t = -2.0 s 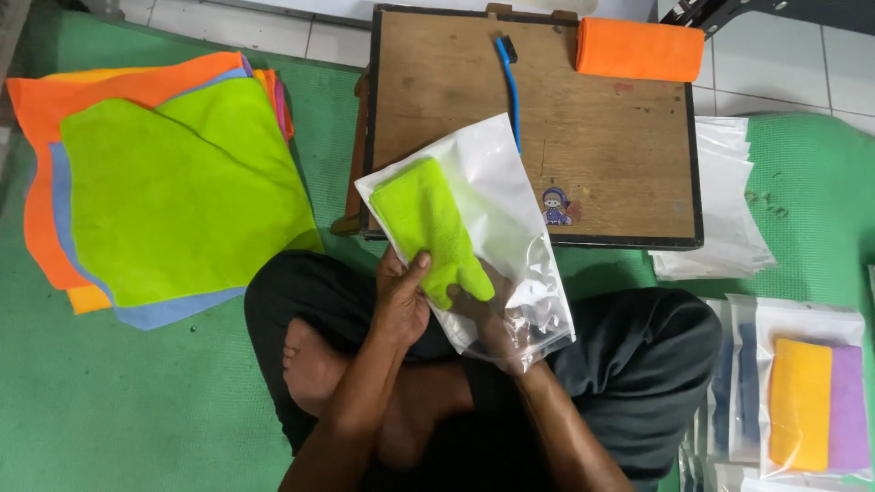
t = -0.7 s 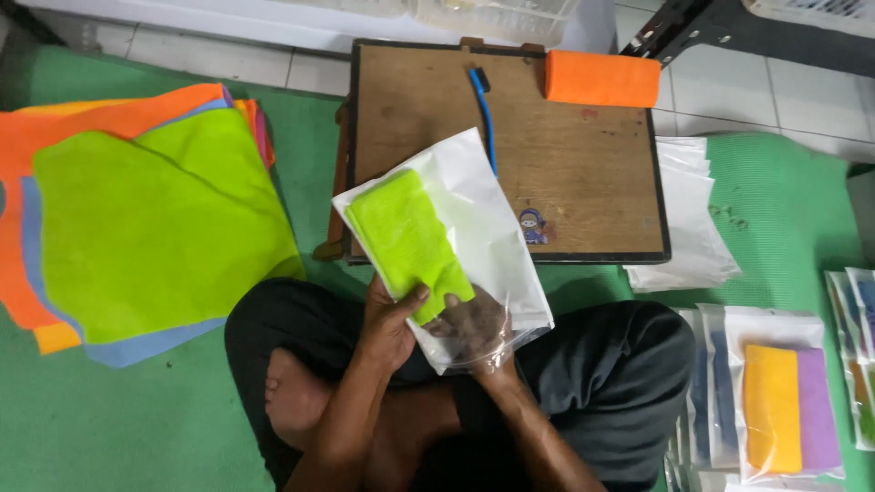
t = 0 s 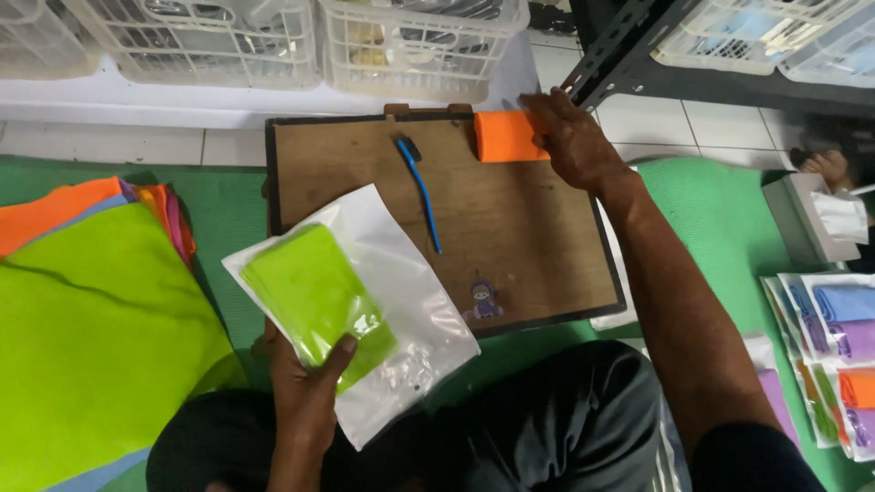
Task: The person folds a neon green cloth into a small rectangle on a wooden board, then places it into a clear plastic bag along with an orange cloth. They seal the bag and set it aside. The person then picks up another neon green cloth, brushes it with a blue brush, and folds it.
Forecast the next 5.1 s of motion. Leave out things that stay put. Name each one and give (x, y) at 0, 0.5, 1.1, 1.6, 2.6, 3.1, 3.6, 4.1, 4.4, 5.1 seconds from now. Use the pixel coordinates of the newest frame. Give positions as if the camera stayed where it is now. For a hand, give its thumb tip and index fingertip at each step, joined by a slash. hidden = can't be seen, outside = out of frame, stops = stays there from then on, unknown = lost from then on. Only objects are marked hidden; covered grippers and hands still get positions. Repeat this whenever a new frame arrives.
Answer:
clear plastic zip bag with white back: (355, 312) (353, 308) (349, 310) (367, 309) (362, 316) (364, 306) (358, 309) (356, 319) (344, 326) (356, 309)
small folded neon green cloth: (317, 303) (315, 299) (313, 298) (330, 311) (325, 313) (331, 314) (324, 315) (321, 322) (309, 328) (312, 328)
folded orange cloth: (522, 135) (522, 154) (530, 391) (474, 449) (452, 444) (453, 381) (443, 375) (431, 350) (410, 324) (400, 297)
left hand: (348, 349)/(298, 301) (345, 349)/(300, 299) (341, 334)/(212, 331) (392, 403)/(410, 375) (399, 395)/(401, 370) (413, 405)/(418, 384) (417, 402)/(417, 383) (417, 405)/(417, 386) (415, 408)/(420, 389) (458, 366)/(467, 343)
right hand: (540, 137)/(526, 101) (554, 167)/(545, 141) (544, 384)/(541, 354) (480, 439)/(480, 440) (452, 430)/(446, 420) (454, 372)/(475, 360) (443, 423)/(465, 376) (459, 394)/(493, 377) (451, 362)/(468, 354) (458, 338)/(470, 337)

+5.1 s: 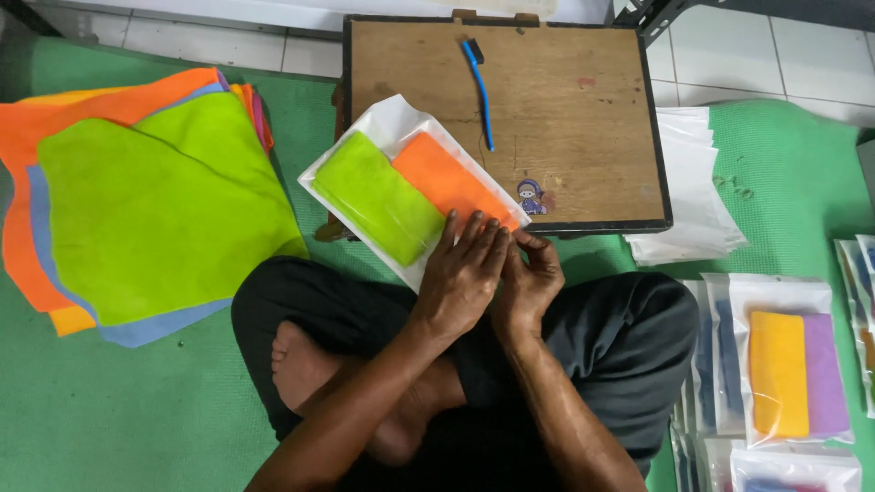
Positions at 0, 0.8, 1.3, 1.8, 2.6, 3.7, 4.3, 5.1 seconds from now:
clear plastic zip bag with white back: (413, 194) (411, 202) (407, 210) (403, 206) (401, 209) (401, 206) (393, 200) (406, 204)
small folded neon green cloth: (376, 197) (379, 211) (391, 217) (390, 210) (389, 214) (389, 221) (404, 239) (417, 240)
folded orange cloth: (454, 184) (447, 194) (442, 201) (442, 204) (430, 190) (416, 171) (402, 157) (415, 165)
left hand: (500, 251)/(511, 230) (504, 270)/(516, 247) (397, 197)/(370, 159) (394, 197)/(360, 162) (404, 201)/(368, 160) (362, 111)/(360, 115) (406, 179)/(355, 128) (417, 178)/(361, 135)
right hand: (501, 238)/(513, 238) (492, 268)/(507, 247) (480, 256)/(507, 240) (486, 258)/(495, 254) (456, 244)/(462, 261) (436, 246)/(422, 202) (439, 233)/(405, 204) (467, 248)/(439, 215)

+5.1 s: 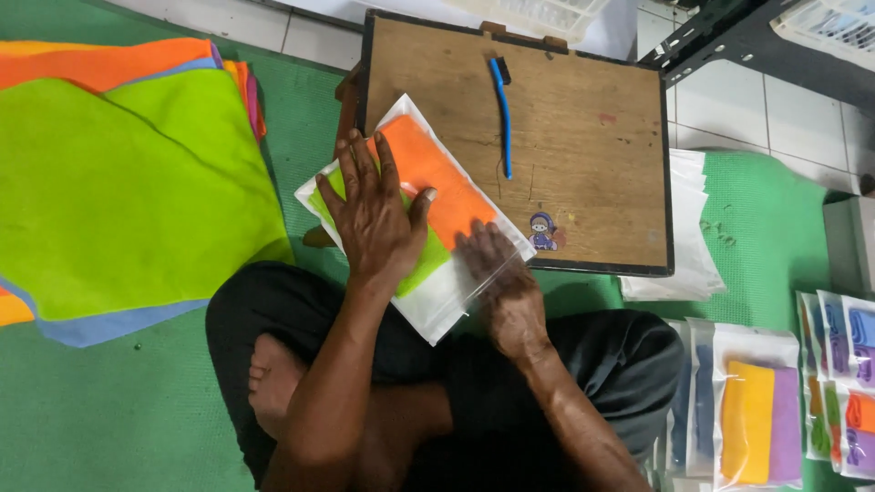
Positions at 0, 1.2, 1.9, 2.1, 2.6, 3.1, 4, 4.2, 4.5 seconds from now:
clear plastic zip bag with white back: (418, 219) (691, 378) outside outside (833, 256) (751, 149) (618, 174) (630, 177) (638, 201)
small folded neon green cloth: (424, 257) (766, 434) outside outside (849, 323) (748, 213) (643, 213) (654, 215) (657, 241)
folded orange cloth: (435, 180) (609, 418) outside outside (725, 268) (671, 162) (572, 187) (585, 188) (593, 211)
left hand: (431, 192)/(378, 139) (584, 309)/(579, 271) outside outside (720, 328)/(706, 260) (588, 267)/(571, 250) (579, 168)/(575, 134) (577, 167)/(577, 162) (597, 180)/(604, 148)

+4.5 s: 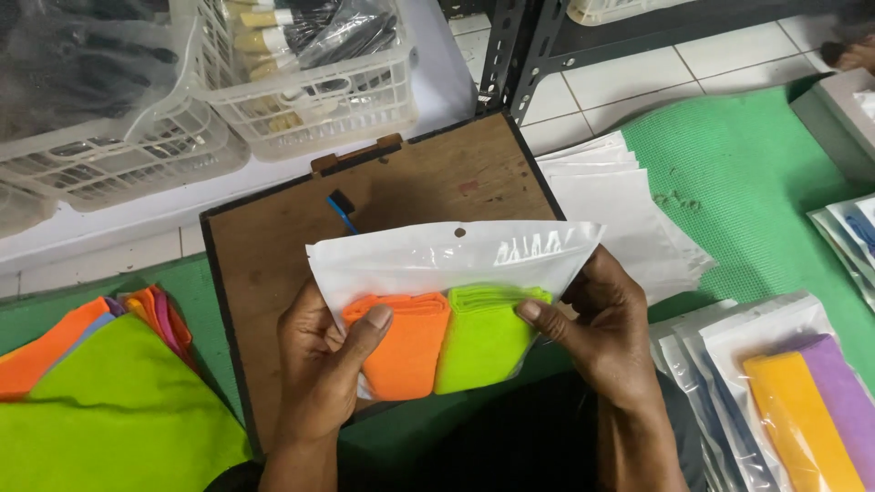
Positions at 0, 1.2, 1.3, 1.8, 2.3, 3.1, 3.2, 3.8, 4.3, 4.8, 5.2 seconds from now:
clear plastic zip bag with white back: (451, 303) (453, 341) (459, 343) (453, 330) (460, 335) (475, 350) (482, 355) (493, 359) (502, 364) (486, 342) (479, 345)
small folded neon green cloth: (488, 338) (468, 379) (475, 384) (461, 377) (462, 380) (475, 392) (482, 396) (493, 398) (498, 403) (492, 379) (486, 379)
folded orange cloth: (402, 344) (398, 374) (405, 378) (404, 365) (414, 364) (441, 368) (450, 371) (466, 375) (478, 378) (464, 363) (461, 363)
left hand: (381, 321)/(376, 283) (386, 346)/(386, 341) (393, 349)/(382, 359) (402, 327)/(391, 344) (421, 327)/(392, 353) (449, 345)/(429, 361) (459, 346)/(432, 364) (476, 351)/(451, 362) (489, 354)/(461, 368) (468, 340)/(424, 373) (462, 334)/(438, 355)
right hand: (525, 316)/(538, 265) (560, 360)/(557, 315) (548, 361)/(547, 328) (534, 330)/(529, 319) (517, 332)/(514, 319) (509, 347)/(503, 318) (499, 333)/(503, 325) (491, 323)/(498, 323) (491, 310)/(495, 316) (489, 323)/(504, 322) (486, 359)/(489, 317)

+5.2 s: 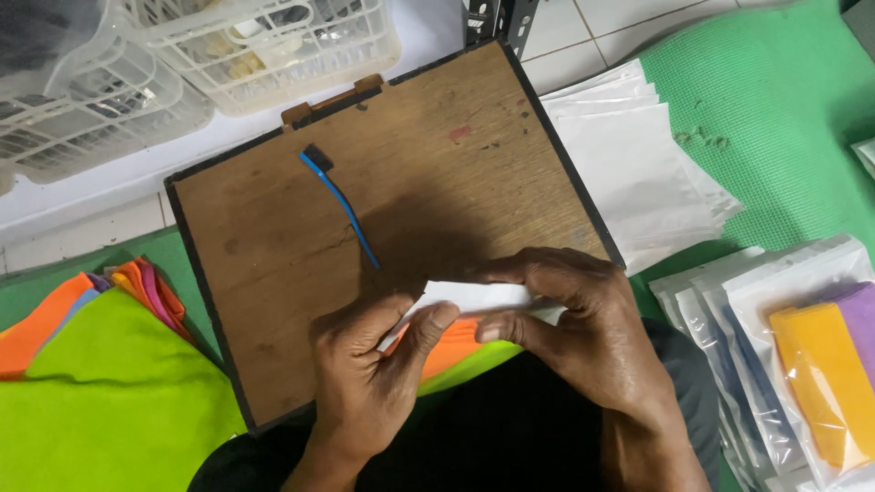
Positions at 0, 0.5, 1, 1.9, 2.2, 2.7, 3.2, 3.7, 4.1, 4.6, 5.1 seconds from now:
clear plastic zip bag with white back: (468, 324) (453, 327) (428, 321) (421, 341) (417, 363) outside outside outside outside outside (823, 338)
small folded neon green cloth: (476, 362) (488, 352) (470, 346) (489, 413) (537, 490) outside outside outside outside outside outside
folded orange cloth: (448, 344) (408, 357) (376, 357) (362, 398) (384, 462) outside outside outside outside outside (790, 372)
left hand: (448, 313)/(422, 337) (378, 309)/(358, 345) (315, 313)/(310, 311) (244, 343)/(271, 352) (160, 414)/(201, 358) (545, 454)/(539, 454) outside outside outside outside (735, 285)/(732, 265)
right hand: (476, 339)/(480, 290) (518, 303)/(526, 301) (566, 285)/(559, 277) (578, 295)/(572, 311) outside/(546, 354) outside outside outside outside outside outside

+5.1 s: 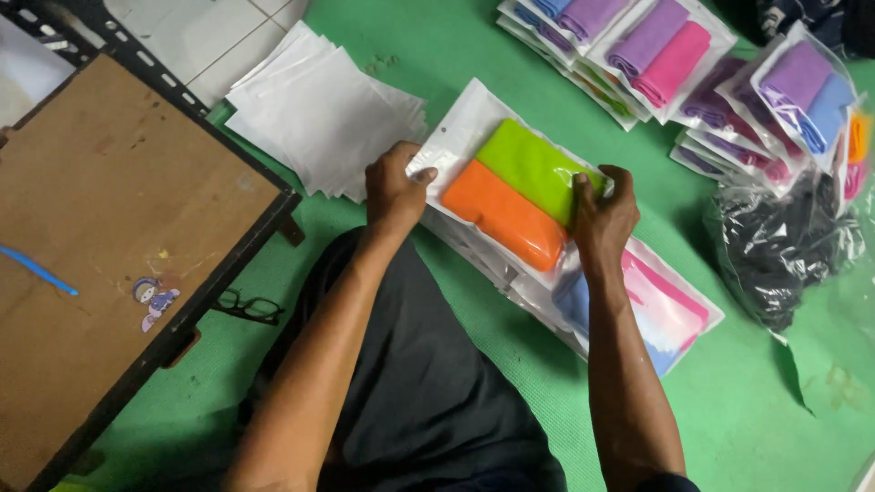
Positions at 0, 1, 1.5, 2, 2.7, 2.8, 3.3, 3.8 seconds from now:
clear plastic zip bag with white back: (509, 178) (459, 192) stops
small folded neon green cloth: (537, 169) (488, 204) stops
folded orange cloth: (503, 215) (461, 211) stops
unfolded neon green cloth: outside outside outside outside outside outside outside (155, 309)
left hand: (432, 169)/(423, 154) (233, 305)/(243, 286) outside outside outside outside outside outside
right hand: (580, 177)/(602, 169) (467, 226)/(461, 216) outside outside outside outside (104, 275)/(85, 252) (142, 137)/(152, 138)

